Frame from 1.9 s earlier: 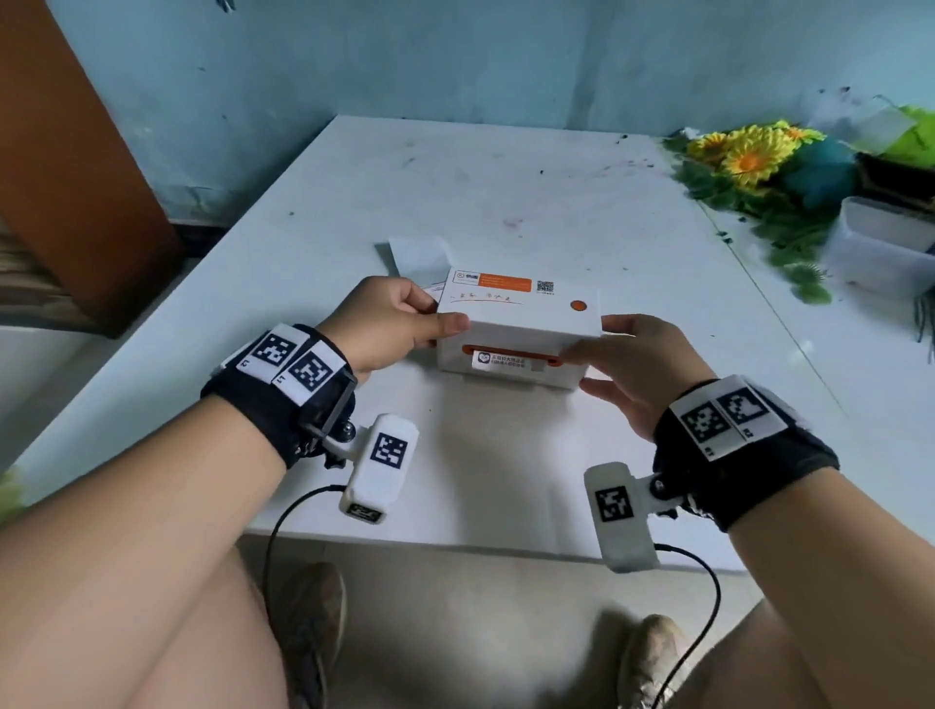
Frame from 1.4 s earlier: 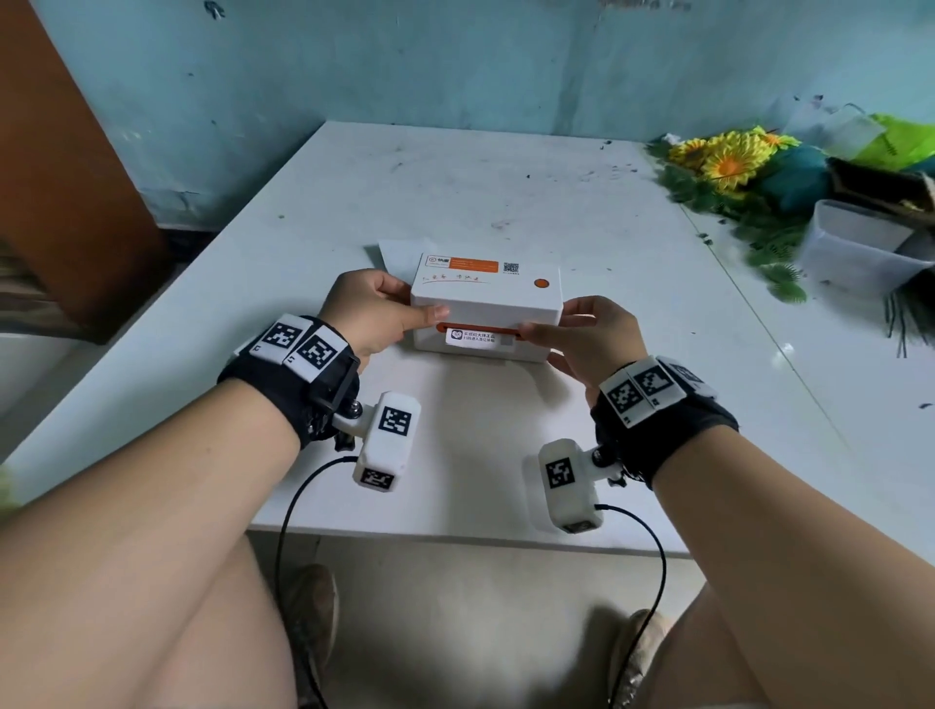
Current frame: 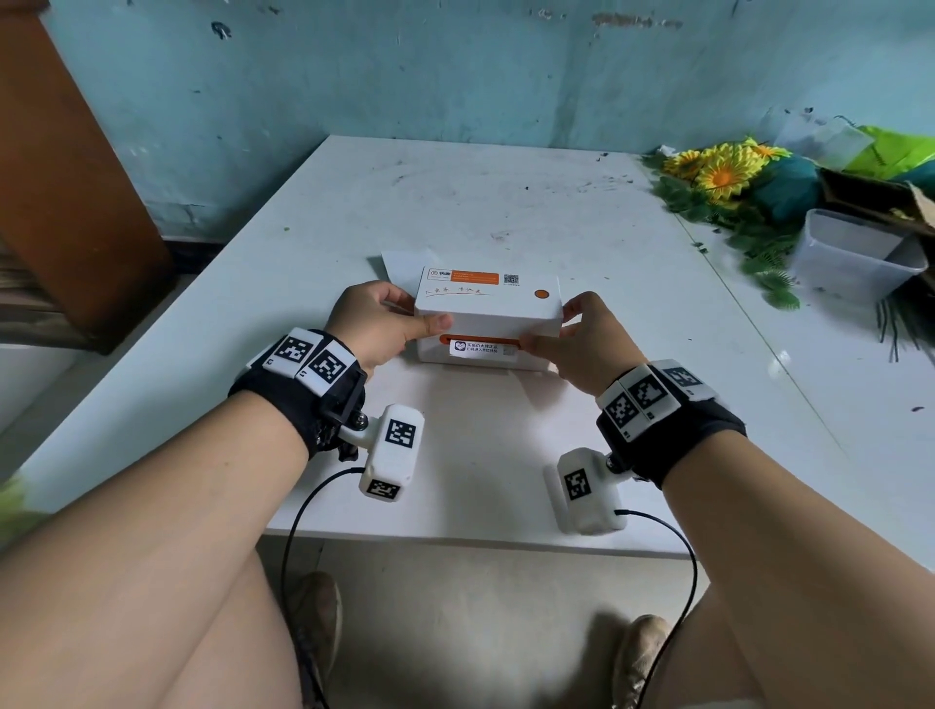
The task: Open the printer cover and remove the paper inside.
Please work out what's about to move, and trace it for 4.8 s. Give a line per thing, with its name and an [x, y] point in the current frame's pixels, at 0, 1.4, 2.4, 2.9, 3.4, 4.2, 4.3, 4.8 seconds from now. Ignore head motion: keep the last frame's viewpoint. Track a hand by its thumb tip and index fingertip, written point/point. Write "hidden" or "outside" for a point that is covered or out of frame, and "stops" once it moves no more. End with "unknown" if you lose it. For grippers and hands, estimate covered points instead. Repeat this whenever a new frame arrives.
left hand: [451, 320]/[418, 310] [448, 328]/[417, 320] [444, 341]/[417, 324] [449, 332]/[417, 319] [448, 323]/[420, 315] [462, 285]/[421, 307] [466, 269]/[422, 314] [462, 270]/[449, 339]
right hand: [522, 332]/[557, 322] [532, 337]/[561, 330] [541, 345]/[567, 336] [541, 343]/[567, 336] [542, 336]/[569, 329] [542, 298]/[572, 310] [546, 285]/[572, 301] [549, 289]/[572, 277]

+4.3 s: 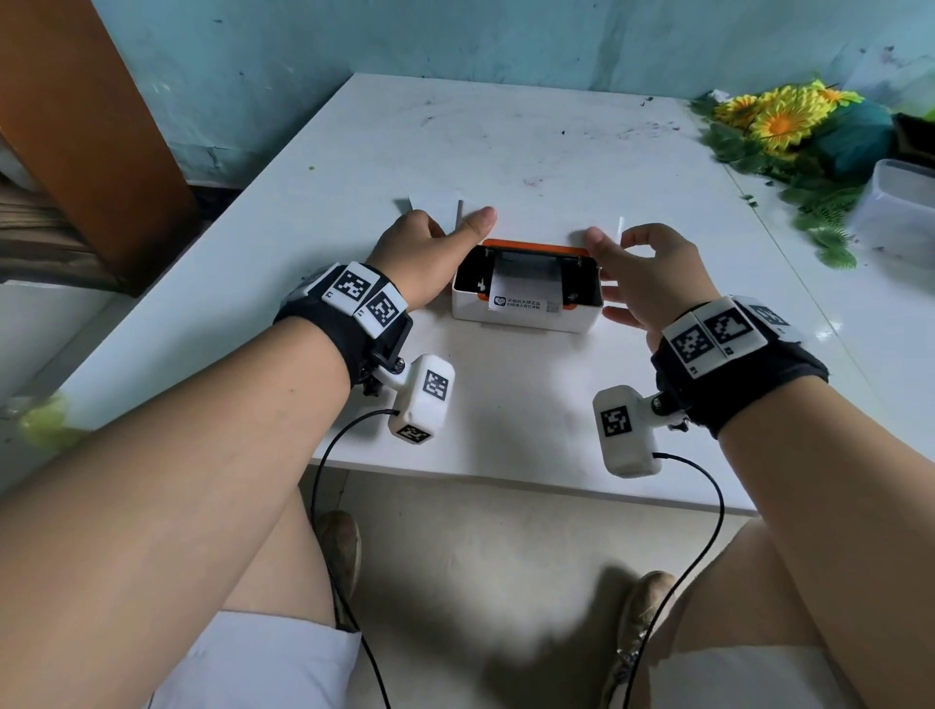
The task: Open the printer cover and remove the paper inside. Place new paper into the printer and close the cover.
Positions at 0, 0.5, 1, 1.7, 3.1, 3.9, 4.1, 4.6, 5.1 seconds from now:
white and orange label printer: [532, 270] [537, 262] [537, 255] [534, 251] [543, 255] [544, 252] [543, 254] [542, 267] [544, 269]
printed shipping label: [526, 287] [526, 287] [526, 287] [529, 273] [588, 248] [574, 255] [577, 249] [635, 178] [658, 210]
left hand: [502, 202]/[451, 254] [497, 205]/[478, 281] [504, 201]/[469, 270] [484, 203]/[485, 268] [478, 197]/[495, 266] [477, 204]/[492, 266] [478, 208]/[493, 269] [485, 226]/[500, 262] [499, 196]/[494, 256]
right hand: [585, 224]/[613, 243] [587, 230]/[612, 220] [579, 232]/[592, 268] [539, 287]/[522, 273] [640, 257]/[595, 226] [606, 261]/[588, 242] [606, 244]/[599, 241] [640, 224]/[636, 235] [648, 252]/[642, 270]

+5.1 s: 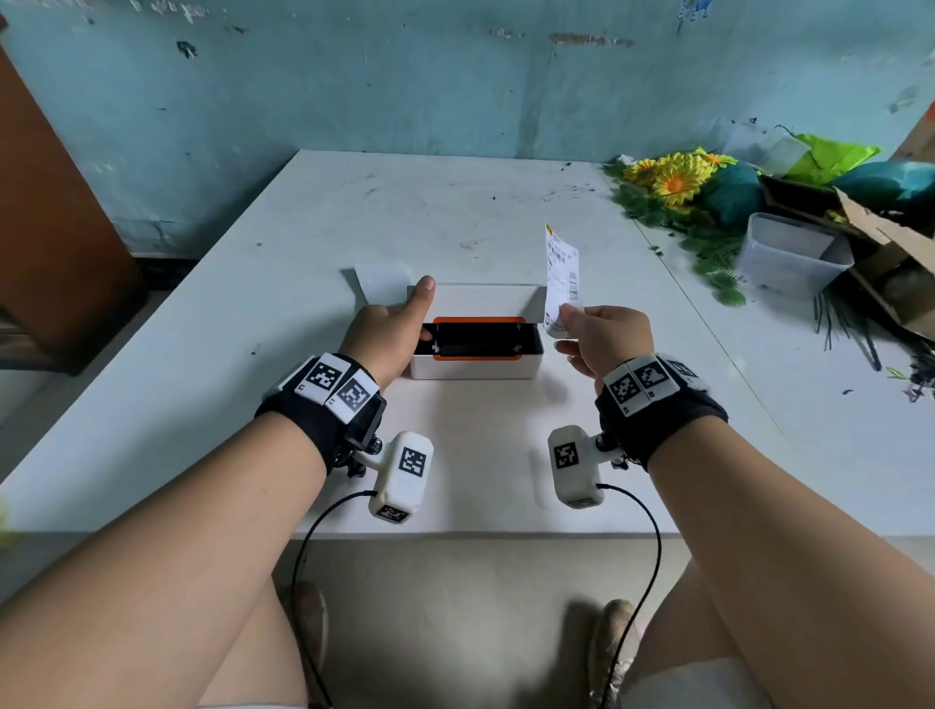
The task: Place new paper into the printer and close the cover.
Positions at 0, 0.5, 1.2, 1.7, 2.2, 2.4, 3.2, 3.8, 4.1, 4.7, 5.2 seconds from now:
white and orange label printer: [476, 332] [481, 332] [481, 331] [458, 338] [459, 336] [460, 335] [440, 340] [394, 343] stops
printed shipping label: [561, 281] [578, 328] hidden hidden hidden hidden [555, 337] stops
left hand: [430, 273]/[431, 322] [431, 280]/[430, 321] [434, 279]/[431, 331] [418, 283]/[390, 350] [427, 378]/[391, 363] [427, 374]/[391, 364] [384, 294]/[362, 320] [342, 262]/[355, 304] [339, 259]/[348, 301] [331, 262]/[340, 308] [274, 249]/[321, 310]
right hand: [566, 309]/[563, 325] [599, 326]/[596, 346] [533, 325]/[537, 272] [490, 300]/[512, 289] [501, 285]/[521, 280] [500, 280]/[522, 277] [480, 277]/[483, 301] [455, 299]/[440, 320] [420, 385]/[428, 334] [422, 377]/[429, 333] [523, 237]/[494, 306]

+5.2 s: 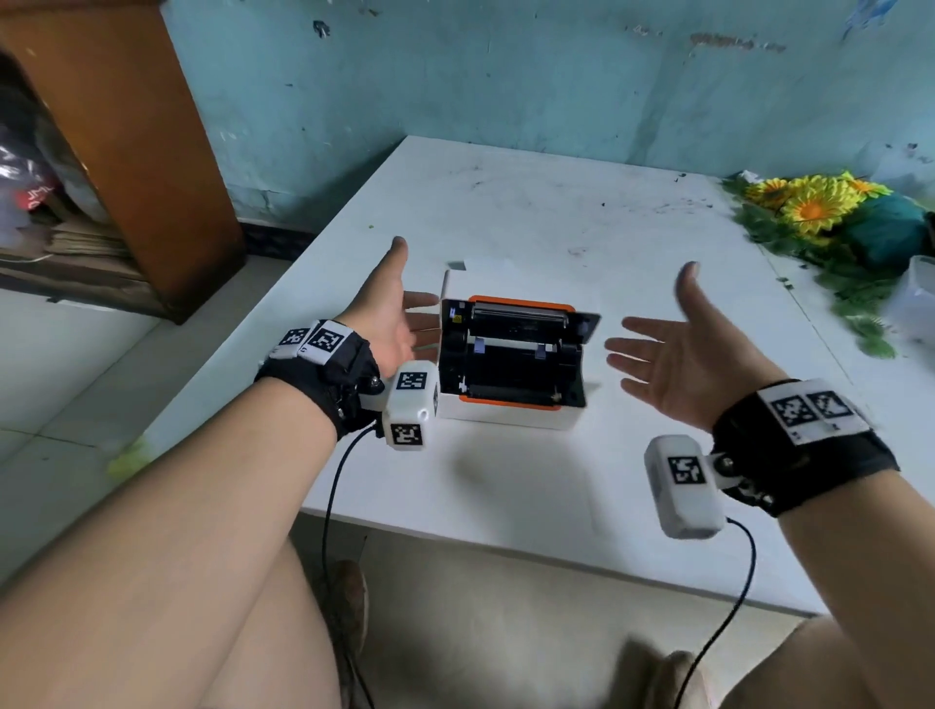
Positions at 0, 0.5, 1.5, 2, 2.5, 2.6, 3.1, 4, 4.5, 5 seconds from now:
white and orange label printer: [514, 352] [514, 352] [561, 357] [610, 341] [612, 334] [613, 331] [612, 335] [570, 344] [551, 354] [553, 356]
folded white label paper: [457, 268] [457, 268] [457, 268] [499, 285] [496, 286] [497, 285] [497, 285] [485, 265] [490, 261] [491, 255]
left hand: [411, 240]/[441, 305] [390, 253]/[443, 314] [475, 247]/[502, 284] [496, 298]/[499, 305] [496, 316]/[494, 327] [494, 317]/[496, 325] [482, 316]/[483, 311] [472, 301]/[475, 298] [470, 299]/[463, 293] [481, 300]/[476, 288]
right hand: [681, 260]/[618, 325] [630, 244]/[568, 309] [600, 330]/[611, 321] [661, 313]/[678, 309] [660, 297]/[672, 276] [660, 294]/[676, 277] [661, 300]/[668, 273] [617, 309]/[614, 275] [597, 324]/[598, 299] [629, 244]/[581, 292]

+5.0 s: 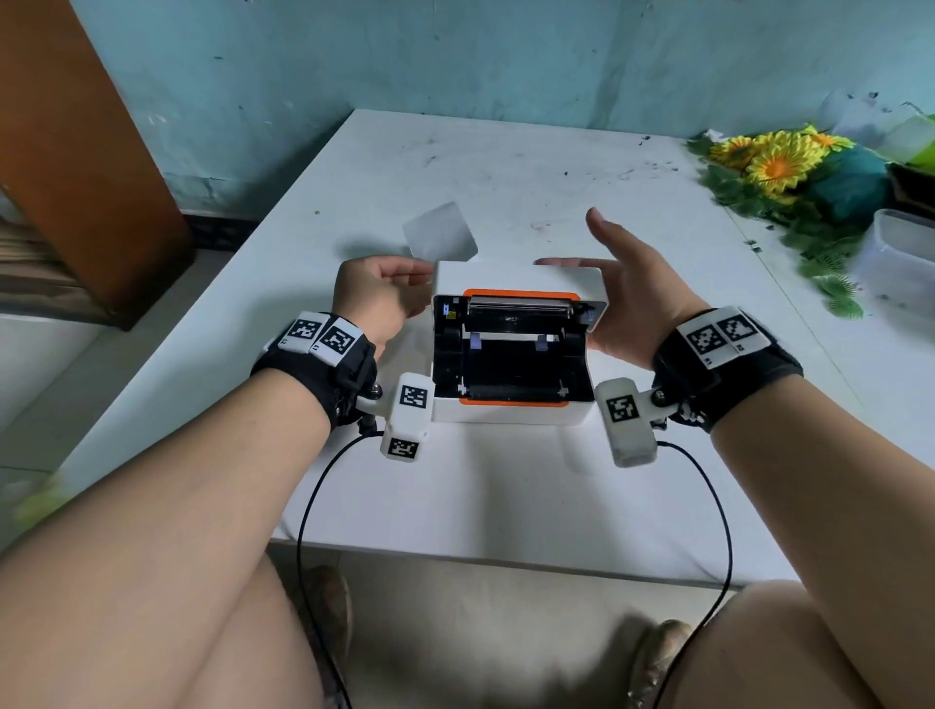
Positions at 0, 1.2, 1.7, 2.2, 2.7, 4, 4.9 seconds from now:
folded white label paper: [441, 237] [461, 249] [473, 245] [484, 252] [484, 252] [449, 255] [445, 253]
left hand: [435, 288]/[429, 274] [453, 272]/[480, 293] [446, 273]/[475, 292] [465, 252]/[485, 291] [459, 259]/[488, 285] [460, 254]/[488, 293] [456, 270]/[489, 304]
right hand: [586, 217]/[540, 272] [554, 253]/[546, 272] [551, 259]/[555, 272] [558, 262]/[565, 285] [564, 260]/[567, 288] [567, 260]/[535, 309] [570, 268]/[545, 298]

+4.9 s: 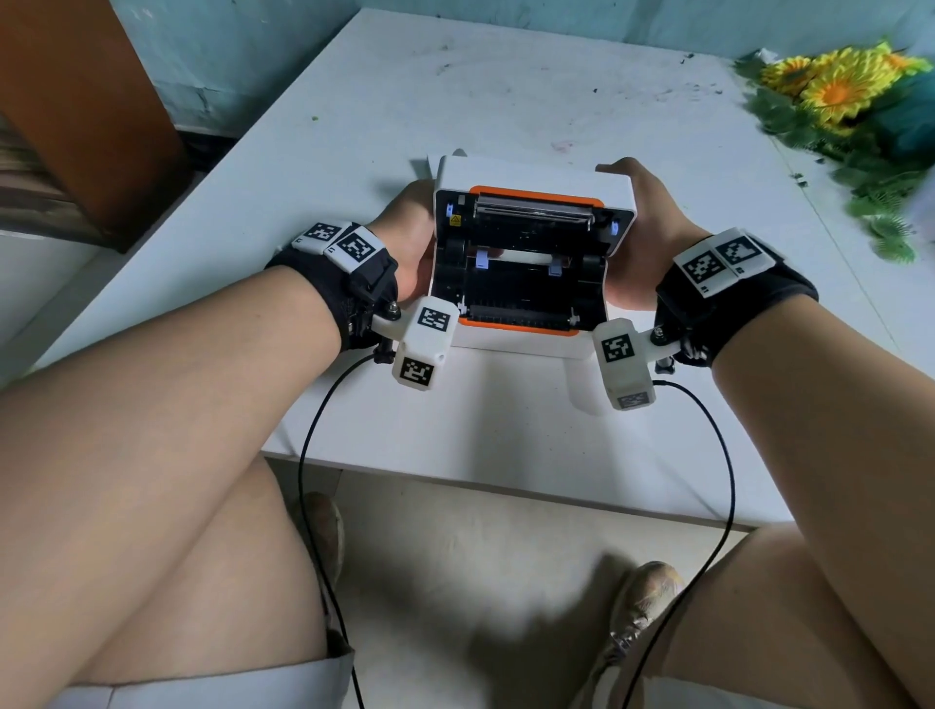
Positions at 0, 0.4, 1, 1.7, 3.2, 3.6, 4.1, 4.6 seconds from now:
folded white label paper: [453, 153] [483, 151] [473, 152] [518, 257] [521, 260] stops
left hand: [464, 175]/[499, 219] [469, 180]/[498, 220] [475, 173]/[501, 218] [464, 176]/[501, 217] [457, 198]/[484, 220] [460, 196]/[485, 222] [460, 183]/[487, 219] [463, 180]/[490, 220]
right hand: [595, 177]/[563, 212] [592, 185]/[560, 203] [592, 182]/[557, 205] [598, 179]/[552, 204] [607, 154]/[557, 210] [583, 165]/[549, 195] [582, 170]/[551, 199] [582, 171]/[557, 202]

